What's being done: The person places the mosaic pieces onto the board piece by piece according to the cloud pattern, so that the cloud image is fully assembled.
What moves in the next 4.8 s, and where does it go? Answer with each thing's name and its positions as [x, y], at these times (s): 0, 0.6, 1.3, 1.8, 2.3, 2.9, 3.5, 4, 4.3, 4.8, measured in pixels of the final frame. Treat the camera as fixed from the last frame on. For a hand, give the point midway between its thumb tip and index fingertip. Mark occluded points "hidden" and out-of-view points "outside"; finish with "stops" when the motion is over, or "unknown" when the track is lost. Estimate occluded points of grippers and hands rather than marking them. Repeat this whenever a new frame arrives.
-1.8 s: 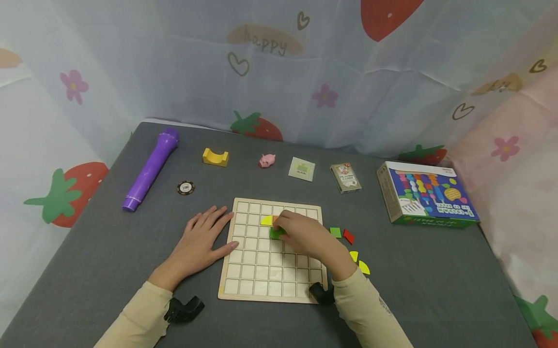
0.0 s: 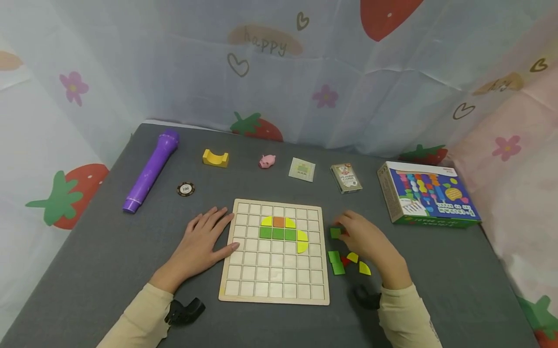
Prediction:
green square tile: [335, 233] [335, 232] [306, 241] [291, 247] stops
green square tile: [334, 256] [334, 256] [334, 256] [334, 256] [334, 256] [334, 256] [334, 256] [333, 252] [334, 248] [331, 241]
right hand: [327, 228] [328, 229] [304, 238] [288, 245] [287, 245] [317, 239] [330, 251] [327, 245] [326, 243] [324, 239]

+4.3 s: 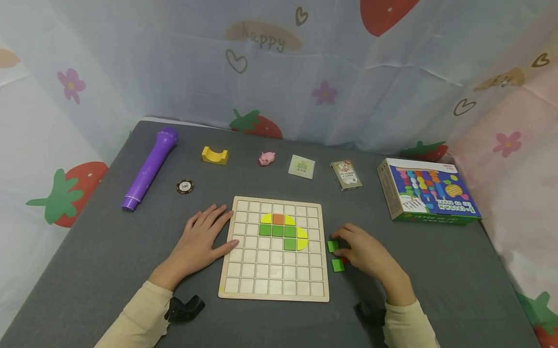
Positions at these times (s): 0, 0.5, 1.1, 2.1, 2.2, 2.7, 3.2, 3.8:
green square tile: [333, 246] [331, 239] [290, 240] [277, 244] stops
right hand: [325, 241] [324, 236] [288, 240] [275, 242] [278, 240] [317, 241] [329, 258] [328, 250]

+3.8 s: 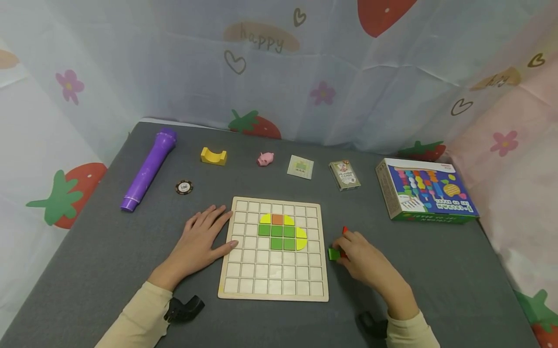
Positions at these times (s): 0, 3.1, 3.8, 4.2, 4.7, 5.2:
green square tile: [334, 254] [263, 242] stops
yellow quarter-circle tile: hidden [350, 251] [312, 233] [265, 231] [252, 228] [251, 230]
right hand: [327, 250] [341, 248] [309, 233] [265, 229] [251, 226] [250, 226]

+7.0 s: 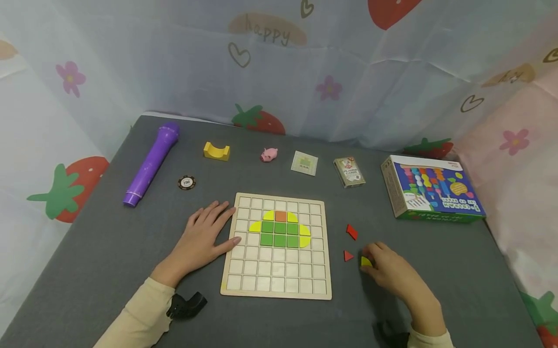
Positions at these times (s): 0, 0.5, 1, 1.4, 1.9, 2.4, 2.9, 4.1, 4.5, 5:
yellow quarter-circle tile: [366, 262] [357, 268] [350, 265] [350, 266] [337, 269] [301, 243] [256, 236] stops
right hand: [352, 258] [346, 262] [344, 260] [342, 263] [329, 264] [295, 241] [255, 235] [251, 234] [299, 219] [344, 227]

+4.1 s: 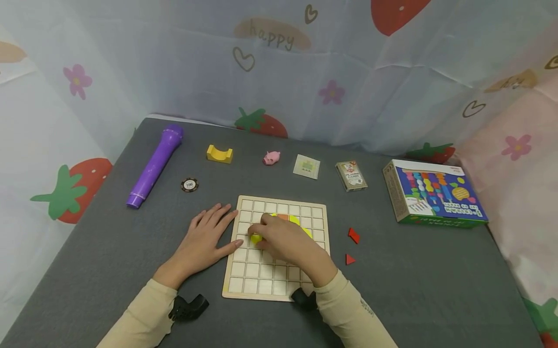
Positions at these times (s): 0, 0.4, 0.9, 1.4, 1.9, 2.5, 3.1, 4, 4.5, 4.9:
red triangle tile: [356, 238] [356, 237] [356, 237] [346, 241] [342, 242] [298, 258] [294, 259] stops
red triangle tile: [351, 232] [351, 232] [351, 232] [341, 239] stops
right hand: [253, 237] [301, 222] [346, 231] [335, 238] [328, 242] [289, 254] [287, 257] [329, 234] stops

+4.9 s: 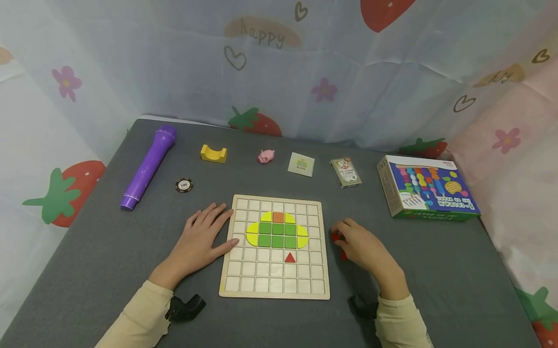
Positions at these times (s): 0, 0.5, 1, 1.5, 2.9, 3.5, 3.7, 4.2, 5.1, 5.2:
red triangle tile: [336, 237] [331, 237] [300, 239] [277, 253] stops
red triangle tile: [344, 256] [344, 256] [344, 256] [344, 256] hidden [345, 253] [345, 253] [346, 254] [290, 249] [276, 250]
right hand: [326, 234] [322, 235] [295, 237] [275, 247] [296, 237] [335, 246] [335, 248] [334, 249] [287, 242] [274, 245]

